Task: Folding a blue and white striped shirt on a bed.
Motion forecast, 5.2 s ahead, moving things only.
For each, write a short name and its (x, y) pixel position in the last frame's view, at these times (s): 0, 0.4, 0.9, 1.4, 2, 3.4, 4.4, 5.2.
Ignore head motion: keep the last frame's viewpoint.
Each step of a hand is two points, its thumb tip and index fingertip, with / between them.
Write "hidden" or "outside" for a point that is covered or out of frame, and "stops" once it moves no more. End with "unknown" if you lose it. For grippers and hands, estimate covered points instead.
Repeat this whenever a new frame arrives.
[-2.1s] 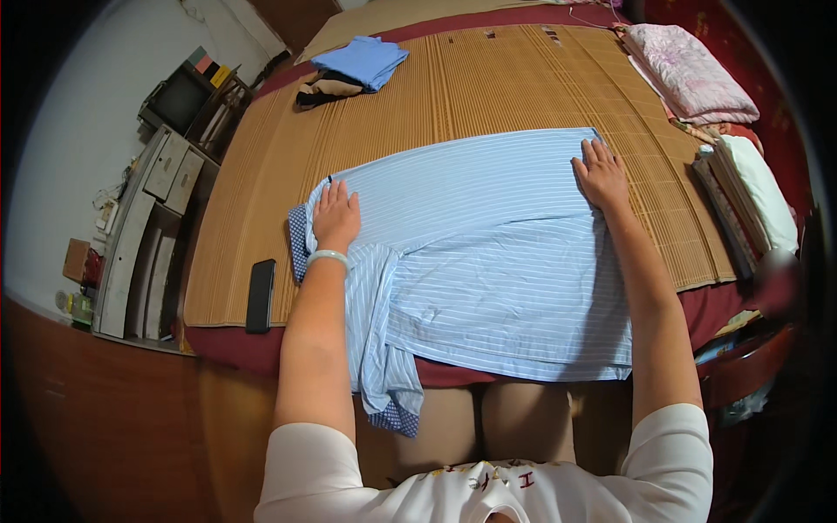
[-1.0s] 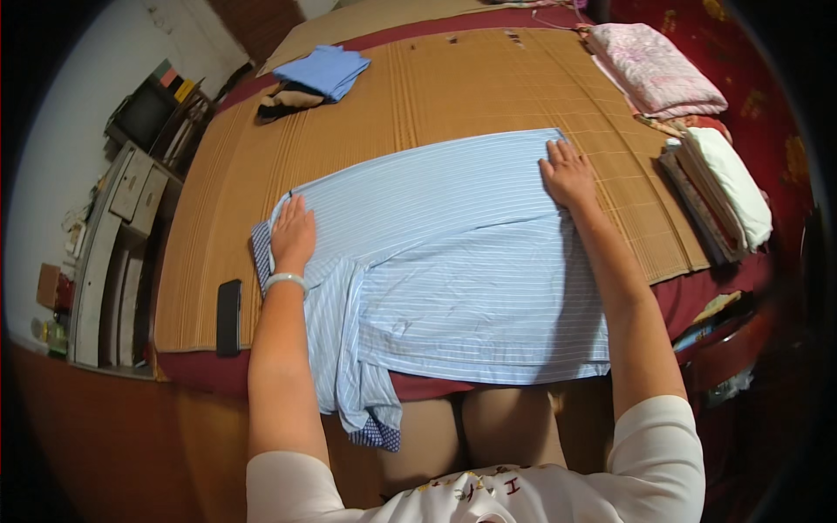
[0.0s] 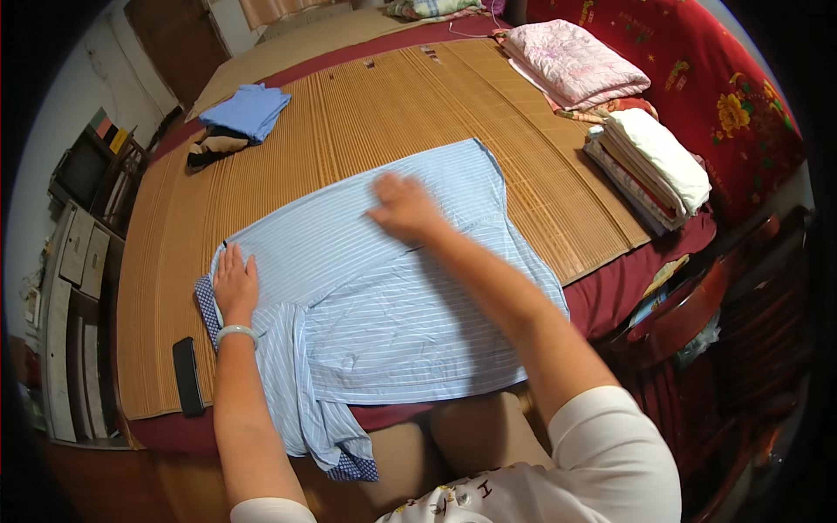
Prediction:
right hand: (377, 213)/(384, 183) (477, 173)/(485, 153) (477, 172)/(486, 152) (474, 172)/(485, 151) (408, 190)/(415, 165) (360, 306)/(349, 269) (412, 301)/(413, 268) (398, 306)/(400, 271)

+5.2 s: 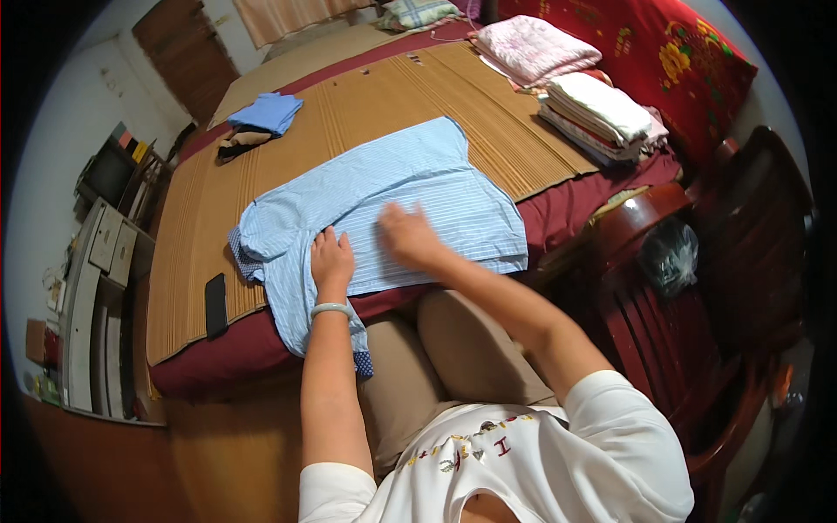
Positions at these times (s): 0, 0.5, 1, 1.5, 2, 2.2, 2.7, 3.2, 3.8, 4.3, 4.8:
left hand: (345, 235)/(331, 228) (340, 234)/(328, 226) (346, 233)/(333, 227) (302, 247)/(295, 238) (326, 246)/(316, 235) (295, 258)/(289, 252) (314, 246)/(305, 239) (326, 242)/(305, 248) (314, 250)/(297, 252) stops
right hand: (386, 237)/(386, 212) (475, 208)/(482, 183) (383, 248)/(380, 223) (445, 199)/(454, 174) (448, 199)/(455, 176) (448, 198)/(454, 174) (449, 199)/(453, 176) (450, 197)/(456, 179) (393, 235)/(400, 209) (430, 227)/(437, 202) (426, 209)/(434, 186)

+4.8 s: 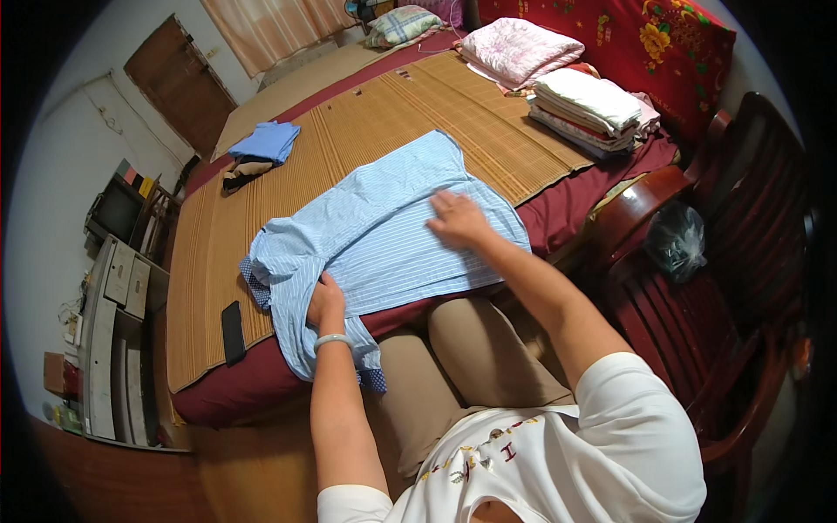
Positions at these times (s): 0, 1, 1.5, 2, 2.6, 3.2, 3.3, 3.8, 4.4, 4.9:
right hand: (430, 223)/(437, 199) (451, 211)/(458, 187) (364, 296)/(364, 264) (496, 247)/(497, 219) (368, 278)/(365, 252) (443, 214)/(455, 192) (405, 245)/(412, 221) (412, 232)/(417, 206) (388, 262)/(389, 236) (455, 221)/(460, 197)

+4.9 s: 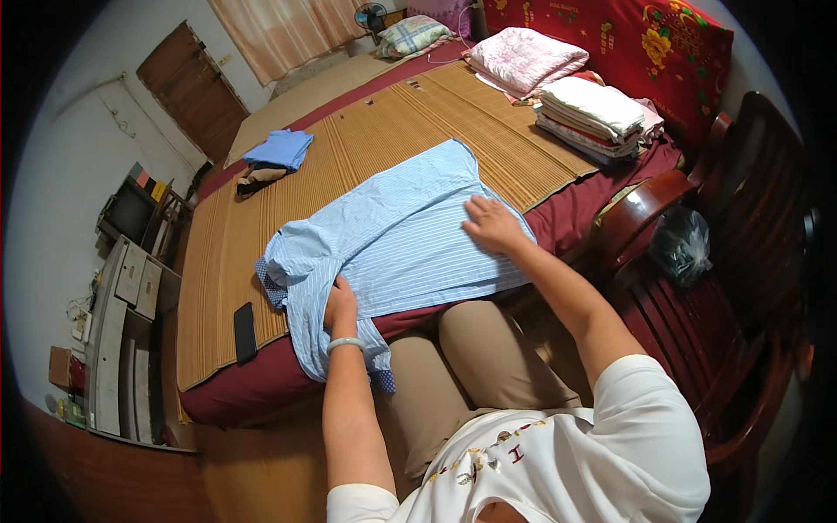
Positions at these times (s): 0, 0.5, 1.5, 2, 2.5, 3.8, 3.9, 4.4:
left hand: (337, 276)/(321, 278) (413, 251)/(392, 238) (394, 256)/(372, 248) (383, 250)/(363, 243) (372, 263)/(352, 257) (336, 277)/(330, 282) (334, 276)/(331, 279) (328, 277)/(321, 278)
right hand: (460, 228)/(465, 205) (471, 221)/(474, 201) (475, 221)/(476, 205) (477, 220)/(478, 206) (477, 220)/(477, 207) (356, 296)/(360, 276) (354, 301)/(351, 275) (478, 217)/(481, 197)

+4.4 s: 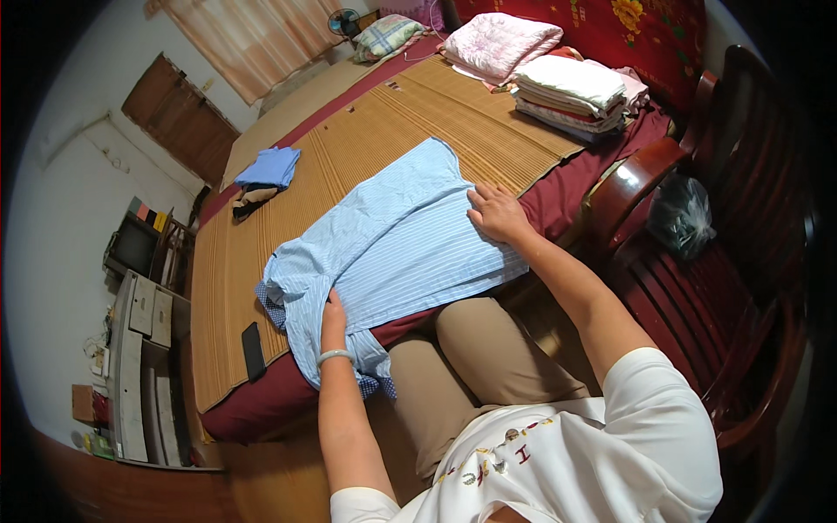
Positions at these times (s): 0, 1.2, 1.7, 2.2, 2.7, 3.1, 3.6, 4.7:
right hand: (470, 211)/(472, 191) (476, 207)/(475, 194) (353, 317)/(347, 295) (449, 213)/(452, 191) (387, 283)/(385, 260) (412, 271)/(409, 245) (482, 213)/(484, 191) (487, 208)/(485, 193)

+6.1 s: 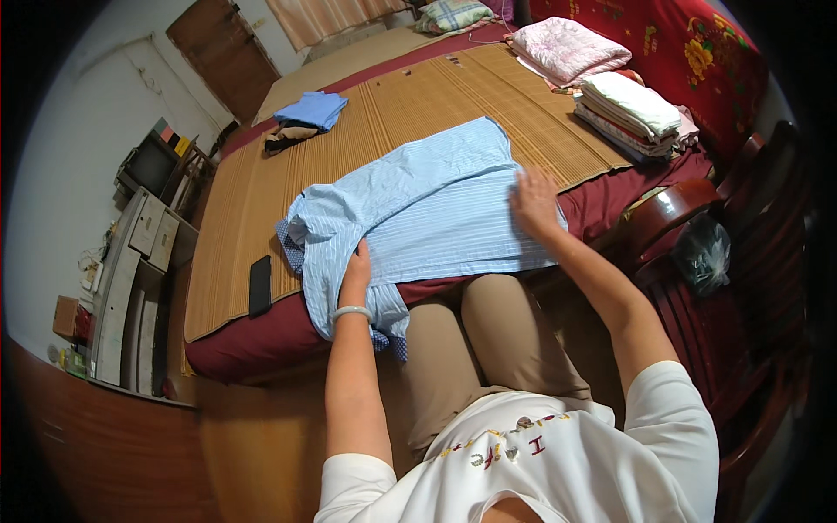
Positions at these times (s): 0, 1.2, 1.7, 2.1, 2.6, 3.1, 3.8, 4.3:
blue and white striped shirt: (421, 212) (423, 210) (426, 211) (410, 217) (408, 224) (410, 225) (413, 233) (442, 239)
left hand: (364, 237)/(355, 234) (356, 241)/(346, 235) (358, 244)/(351, 237) (361, 238)/(347, 233) (508, 212)/(488, 192) (397, 260)/(380, 244) (443, 283)/(437, 288) (391, 306)/(369, 307)
right hand: (512, 193)/(518, 174) (478, 238)/(480, 209) (447, 215)/(450, 192) (513, 188)/(517, 170) (524, 190)/(526, 174) (524, 187)/(526, 171) (448, 250)/(428, 267) (564, 232)/(541, 233)

